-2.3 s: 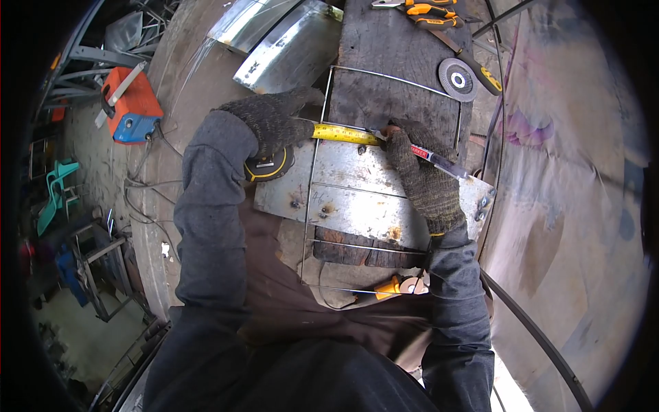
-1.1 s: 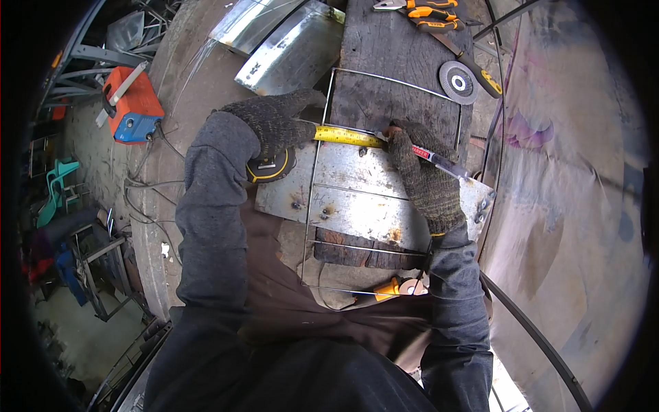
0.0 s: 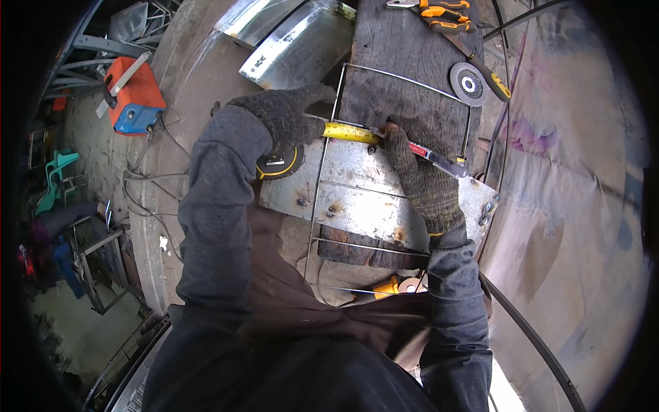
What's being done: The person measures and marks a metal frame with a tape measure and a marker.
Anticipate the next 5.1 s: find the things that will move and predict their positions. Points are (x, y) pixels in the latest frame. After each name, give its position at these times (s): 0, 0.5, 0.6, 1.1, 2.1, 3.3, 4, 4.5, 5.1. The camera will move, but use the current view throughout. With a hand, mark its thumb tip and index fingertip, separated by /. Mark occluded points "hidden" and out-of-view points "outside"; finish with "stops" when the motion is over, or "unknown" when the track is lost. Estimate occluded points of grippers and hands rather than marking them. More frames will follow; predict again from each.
black and yellow tape measure: (279, 162) (280, 162) (280, 163) (280, 162) (282, 162) (282, 161) (302, 164) (370, 142) (404, 226)
white marker with red label: (420, 150) (420, 150) (420, 150) (420, 148) (405, 145) (405, 145) (583, 201) (571, 212) (555, 217)
clear marker cap: (451, 168) (451, 167) (451, 166) (450, 166) (438, 163) (438, 162) (582, 258) (569, 254) (561, 253)
left hand: (322, 130)/(325, 98) (321, 129)/(327, 97) (321, 130)/(329, 98) (319, 130)/(325, 98) (322, 129)/(328, 97) (320, 129)/(328, 95) (346, 137)/(351, 89) (401, 98)/(404, 78) (441, 223)/(437, 187)
right hand: (390, 142)/(386, 128) (393, 145)/(384, 125) (394, 145)/(385, 123) (394, 138)/(390, 129) (373, 134)/(374, 128) (375, 137)/(373, 126) (592, 176)/(572, 146) (575, 192)/(568, 166) (550, 193)/(546, 177)

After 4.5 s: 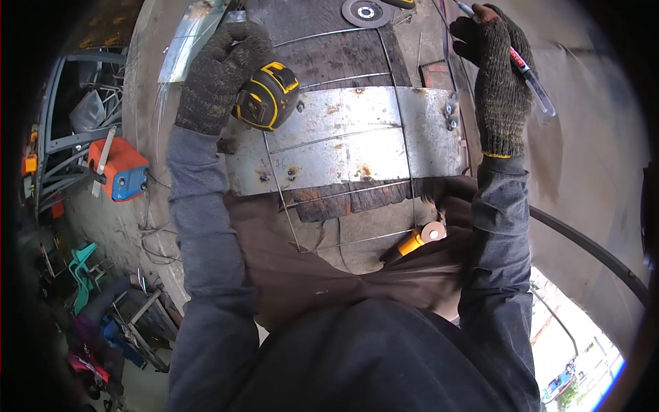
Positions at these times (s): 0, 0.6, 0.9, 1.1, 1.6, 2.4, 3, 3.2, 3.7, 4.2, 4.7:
black and yellow tape measure: (267, 96) (346, 153) (347, 145) stops
white marker with red label: (512, 54) (493, 65) (434, 79) (424, 44) (498, 35) (467, 44) (446, 83) (491, 67) (432, 103) (415, 104) (401, 104)
clear marker cap: (543, 100) (530, 100) (432, 121) (409, 84) (399, 78) (385, 70) (391, 87) (449, 45) (418, 62) (391, 80) (378, 86)
left hand: (266, 50)/(268, 36) (388, 137)/(369, 107) (393, 114)/(399, 102) (411, 111)/(411, 109) (363, 105)/(378, 76) (380, 90)/(378, 63) (393, 111)/(399, 82) (377, 128)/(374, 105) (396, 247)/(409, 233) (405, 236)/(417, 220) (411, 237)/(417, 222)
right hand: (494, 27)/(478, 14) (462, 41)/(455, 32) (412, 74)/(414, 32) (406, 75)/(409, 24) (483, 31)/(479, 20) (436, 34)/(406, 50) (406, 83)/(392, 84) (481, 54)/(464, 49) (418, 97)/(424, 76) (406, 106)/(410, 85) (395, 109)/(398, 90)

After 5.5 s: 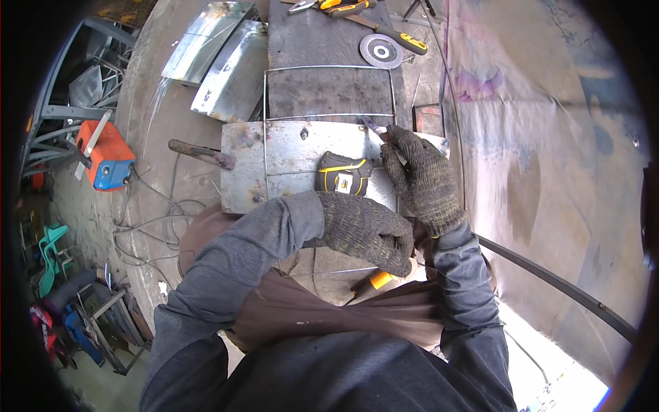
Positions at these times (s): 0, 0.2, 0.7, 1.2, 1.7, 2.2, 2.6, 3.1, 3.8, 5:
black and yellow tape measure: (344, 176) (344, 176) (344, 176) (344, 176) (344, 176) (344, 176) (344, 176) (344, 176) (344, 176) (358, 149)
white marker with red label: (394, 150) (390, 149) (380, 146) (361, 135) (356, 131) (343, 131) (334, 133) (323, 135) (307, 135) hidden
clear marker cap: (371, 126) (364, 124) (359, 125) (348, 126) (345, 124) (331, 124) (320, 125) (310, 125) (295, 128) hidden
left hand: (401, 271)/(402, 258) (401, 275)/(402, 260) (401, 276)/(398, 257) (404, 279)/(400, 263) (402, 283)/(400, 261) (400, 279)/(401, 259) (399, 280)/(404, 259) (399, 278)/(406, 261) (395, 278)/(401, 261) (250, 223)/(244, 215)
right hand: (389, 153)/(391, 134) (382, 154)/(385, 133) (378, 153)/(378, 133) (370, 153)/(367, 131) (367, 150)/(361, 129) (354, 149)/(351, 130) (345, 150)/(339, 129) (336, 153)/(328, 131) (323, 155)/(313, 131) (344, 146)/(349, 119)

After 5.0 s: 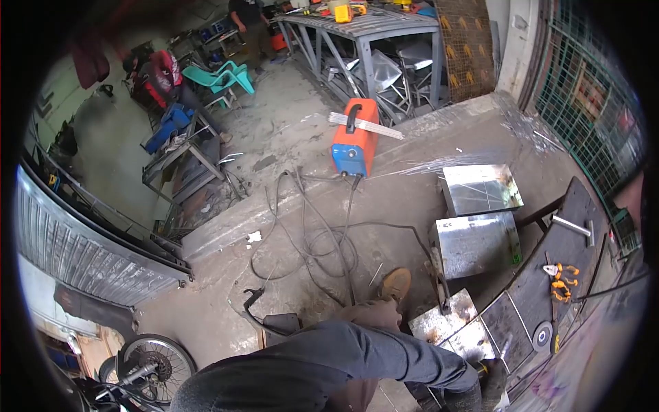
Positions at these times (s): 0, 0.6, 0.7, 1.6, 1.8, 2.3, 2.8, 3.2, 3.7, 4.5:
black and yellow tape measure: (480, 370) (539, 320) (561, 301) (572, 251) (573, 249) (571, 251) (574, 256) hidden hidden hidden
white marker with red label: hidden hidden (584, 279) (583, 240) (578, 238) (568, 254) (569, 258) hidden hidden hidden
rectangular metal wire frame: (476, 353) (476, 353) (476, 353) (476, 353) (476, 353) (476, 353) (476, 353) (476, 353) (465, 366) (471, 353)
left hand: (406, 341)/(401, 329) (481, 366)/(480, 364) (510, 394)/(508, 396) (524, 383)/(522, 381) (524, 385)/(521, 382) (529, 386)/(521, 382) (526, 387)/(518, 379) (535, 352)/(544, 347) (504, 311)/(508, 304) (461, 300)/(463, 298)
right hand: (483, 365)/(496, 354) (532, 325)/(562, 309) (552, 304)/(576, 288) (576, 260)/(577, 251) (574, 258)/(574, 248) (574, 266)/(575, 255) (570, 271)/(577, 258) (571, 316)/(580, 306) outside outside/(392, 409)

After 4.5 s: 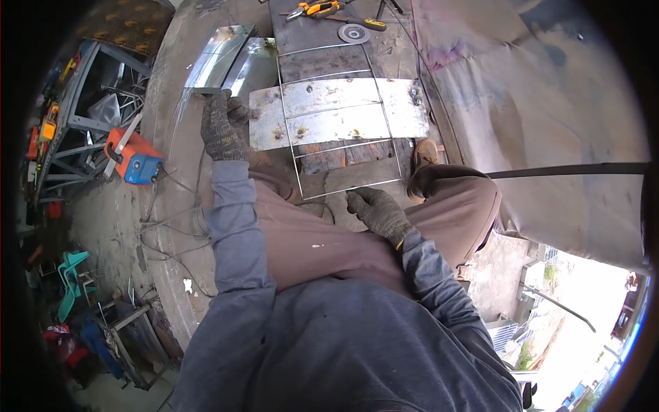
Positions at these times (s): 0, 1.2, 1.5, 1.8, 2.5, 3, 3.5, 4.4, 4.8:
rectangular metal wire frame: (336, 107) (357, 108) (363, 110) (377, 100) (361, 107) (358, 109) (354, 110) (337, 112) (337, 112)
left hand: (220, 95)/(227, 93) (205, 98)/(211, 97) (207, 99)/(212, 96) (209, 97)/(213, 94) (212, 100)/(215, 99) (221, 94)/(225, 94) (219, 98)/(223, 97) (206, 112)/(213, 113) (169, 166)/(170, 162)
right hand: (349, 201)/(351, 198) (407, 170)/(401, 172) (427, 170)/(424, 168) (456, 151)/(454, 143) (450, 103)/(452, 98) (455, 110)/(453, 107) (438, 113)/(434, 111) (436, 105)/(436, 103) (443, 96)/(442, 96)

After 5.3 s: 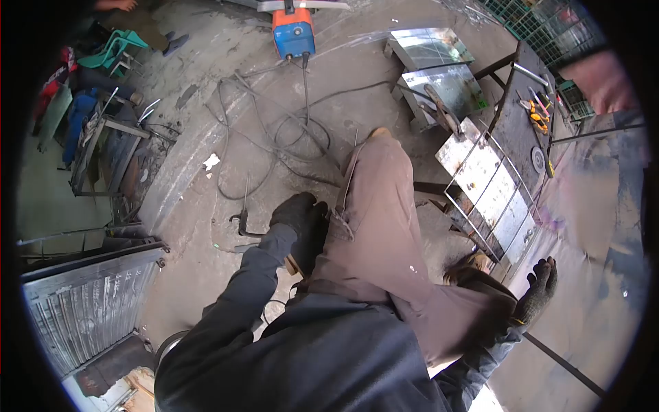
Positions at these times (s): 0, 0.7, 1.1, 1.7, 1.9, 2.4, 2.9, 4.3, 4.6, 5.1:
bunch of thin metal rods: hidden hidden hidden hidden hidden (365, 37) (352, 41) (369, 31) (377, 46) (376, 18)
left hand: (322, 211)/(313, 201) (320, 211)/(314, 207) (317, 207)/(309, 202) (312, 136)/(312, 138) (345, 55)/(341, 53) (351, 46)/(343, 32) (354, 49)/(347, 41) (380, 22)/(384, 28) (381, 40)/(385, 44) (376, 13)/(388, 13)
right hand: (548, 266)/(550, 259) (532, 146)/(529, 142) (491, 94)/(490, 89) stops

